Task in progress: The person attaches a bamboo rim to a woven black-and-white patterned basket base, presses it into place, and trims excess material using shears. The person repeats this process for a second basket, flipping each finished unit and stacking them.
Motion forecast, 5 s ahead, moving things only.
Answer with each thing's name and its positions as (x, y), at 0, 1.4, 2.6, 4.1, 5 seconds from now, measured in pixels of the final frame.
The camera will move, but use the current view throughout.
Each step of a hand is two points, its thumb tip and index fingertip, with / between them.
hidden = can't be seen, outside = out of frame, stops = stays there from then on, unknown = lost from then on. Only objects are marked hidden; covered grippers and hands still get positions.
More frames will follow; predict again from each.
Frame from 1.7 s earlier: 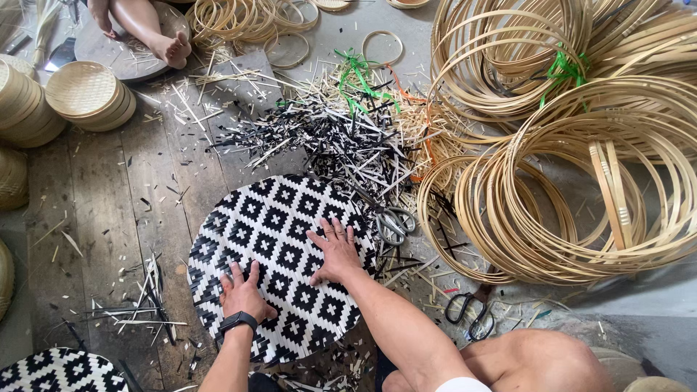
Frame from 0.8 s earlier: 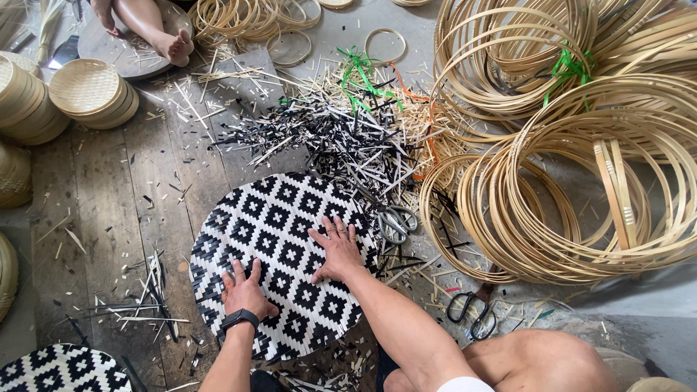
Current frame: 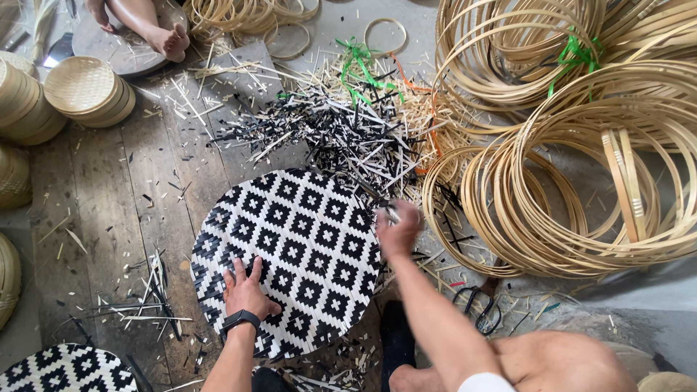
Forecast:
round black-and-white woven mat: (286, 262) (285, 267) (274, 255) stops
bamboo rim hoop: hidden (676, 104) (448, 126) (357, 375) (350, 359)
left hand: (274, 316)/(258, 256) (276, 318)/(257, 261) (243, 211)/(252, 209) (206, 288)/(245, 337) (231, 294)/(251, 319)
right hand: (379, 210)/(397, 200) (692, 119)/(692, 127) (462, 259)/(476, 263) (230, 338)/(275, 305) (271, 274)/(322, 252)

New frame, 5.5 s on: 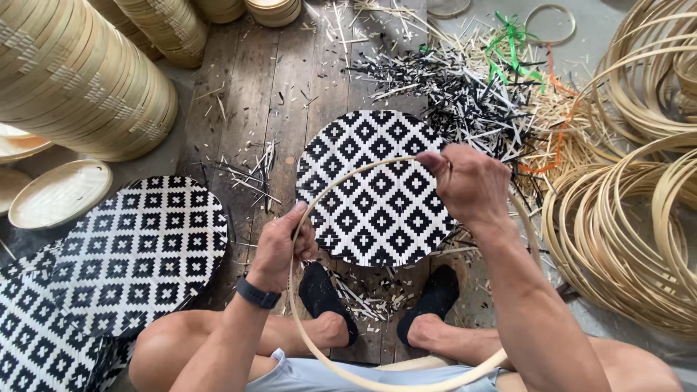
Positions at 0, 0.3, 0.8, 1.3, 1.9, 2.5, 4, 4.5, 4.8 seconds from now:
bamboo rim hoop: (415, 274) (419, 274) (423, 252) (433, 299) (427, 298) (433, 311) (434, 273) (430, 254) (432, 248)
left hand: (298, 204)/(300, 231) (303, 205)/(305, 232) (301, 182)/(325, 195) (353, 208)/(347, 239) (335, 206)/(341, 241) (312, 196)/(350, 249) (315, 195)/(320, 220) (315, 204)/(319, 231) (311, 202)/(316, 229)
right hand: (417, 168)/(440, 185) (449, 155)/(452, 164) (495, 139)/(486, 134) (366, 213)/(400, 199) (347, 227)/(385, 206) (328, 250)/(379, 228) (374, 176)/(416, 189) (417, 149)/(452, 169) (455, 131)/(472, 153)

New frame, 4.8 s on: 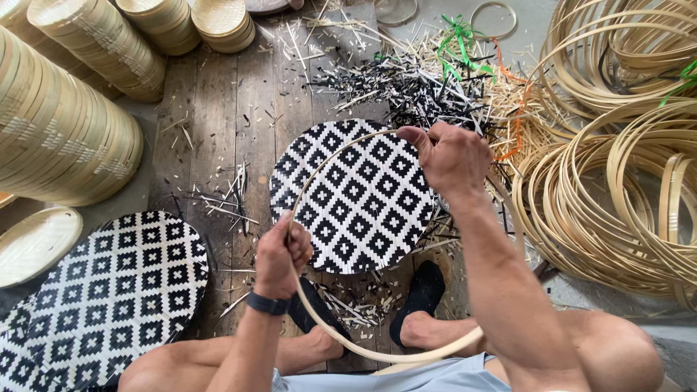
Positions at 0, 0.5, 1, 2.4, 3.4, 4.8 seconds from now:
round black-and-white woven mat: (353, 196) (353, 196) (353, 196) (353, 196) (353, 196) (365, 167)
bamboo rim hoop: (405, 245) (380, 147) (344, 168) (371, 176) (369, 178) (365, 166)
left hand: (283, 214)/(291, 240) (232, 180)/(255, 187) (233, 182)/(247, 197) (303, 193)/(294, 190) (305, 200)/(297, 197) (354, 114)/(353, 117)
right hand: (412, 129)/(434, 148) (494, 152)/(483, 144) (444, 164)/(455, 145) (438, 180)/(444, 176) (436, 186)/(442, 182) (344, 239)/(345, 205)

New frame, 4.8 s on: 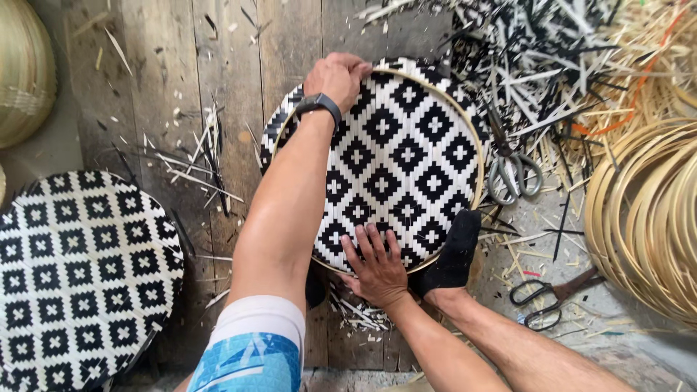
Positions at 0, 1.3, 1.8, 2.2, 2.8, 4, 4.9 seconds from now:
round black-and-white woven mat: (376, 166) (367, 189) (360, 191) (357, 191) (378, 192) (394, 188) (375, 178)
bamboo rim hoop: (378, 171) (369, 186) (364, 187) (359, 186) (375, 186) (381, 189) (379, 193)
left hand: (366, 67)/(363, 68) (355, 73)/(340, 78) (352, 72)/(341, 80) (345, 74)/(337, 75) (264, 148)/(269, 174) (269, 176)/(276, 190) (331, 279)/(347, 269)
right hand: (339, 273)/(344, 237) (454, 113)/(434, 131) (454, 127)/(429, 138) (407, 49)/(398, 53) (295, 93)/(338, 100) (264, 138)/(313, 123) (439, 258)/(413, 250)

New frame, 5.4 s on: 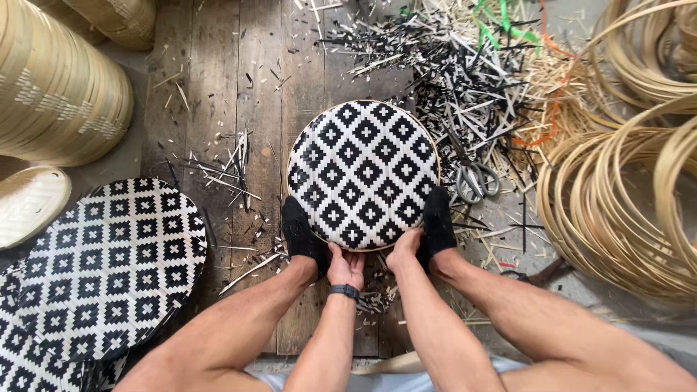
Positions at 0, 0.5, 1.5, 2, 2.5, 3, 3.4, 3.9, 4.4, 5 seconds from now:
round black-and-white woven mat: (364, 175) (375, 137) (360, 109) (371, 164) (383, 151) (384, 150) (388, 153) (382, 159) (370, 162) (375, 162)
bamboo rim hoop: (364, 176) (375, 139) (361, 100) (370, 165) (383, 151) (384, 150) (388, 153) (382, 159) (370, 162) (375, 162)
round wooden mold with square frame: hidden hidden hidden (371, 156) (382, 151) (384, 149) (388, 152) (382, 157) (369, 160) (374, 161)
gray-handled metal shears: (468, 168) (468, 168) (468, 168) (468, 168) (468, 168) (468, 168) (491, 127) (476, 148) (437, 155) (463, 169)
left hand: (330, 243)/(344, 241) (311, 172)/(313, 175) (261, 119)/(283, 116) (287, 144)/(300, 146) (338, 144)/(321, 130) (369, 195)/(376, 170) (383, 178)/(360, 142) (370, 168)/(322, 157) (361, 167)/(313, 158) (361, 171)/(322, 142)
right hand: (418, 228)/(405, 227) (498, 74)/(501, 102) (495, 64)/(464, 88) (488, 114)/(463, 118) (430, 138)/(449, 114) (388, 141)/(377, 109) (454, 113)/(461, 102) (476, 153)/(479, 152) (430, 140)/(433, 150) (450, 159)/(459, 174)

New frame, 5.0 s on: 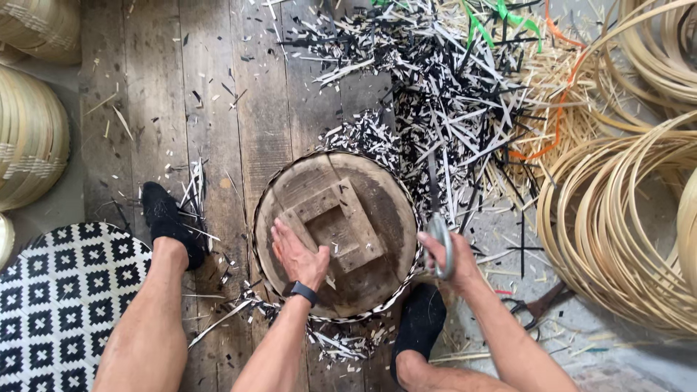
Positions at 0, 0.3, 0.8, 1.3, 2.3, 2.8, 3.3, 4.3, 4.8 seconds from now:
gray-handled metal shears: (438, 223) (435, 225) (430, 206) (432, 204) (438, 218) (427, 194) (428, 193) (432, 202) (440, 210)
left hand: (323, 246)/(274, 218) (319, 242)/(280, 213) (320, 241)/(280, 213) (319, 240)/(281, 211) (321, 232)/(299, 193) (322, 233)/(301, 192) (323, 236)/(310, 192) (324, 257)/(273, 251) (316, 254)/(277, 228)
right hand: (421, 235)/(432, 250) (436, 241)/(456, 229) (436, 216)/(450, 211) (427, 216)/(448, 199) (440, 229)/(457, 221) (428, 202)/(446, 192) (423, 204)/(442, 190) (431, 206)/(445, 199) (442, 219)/(459, 219)

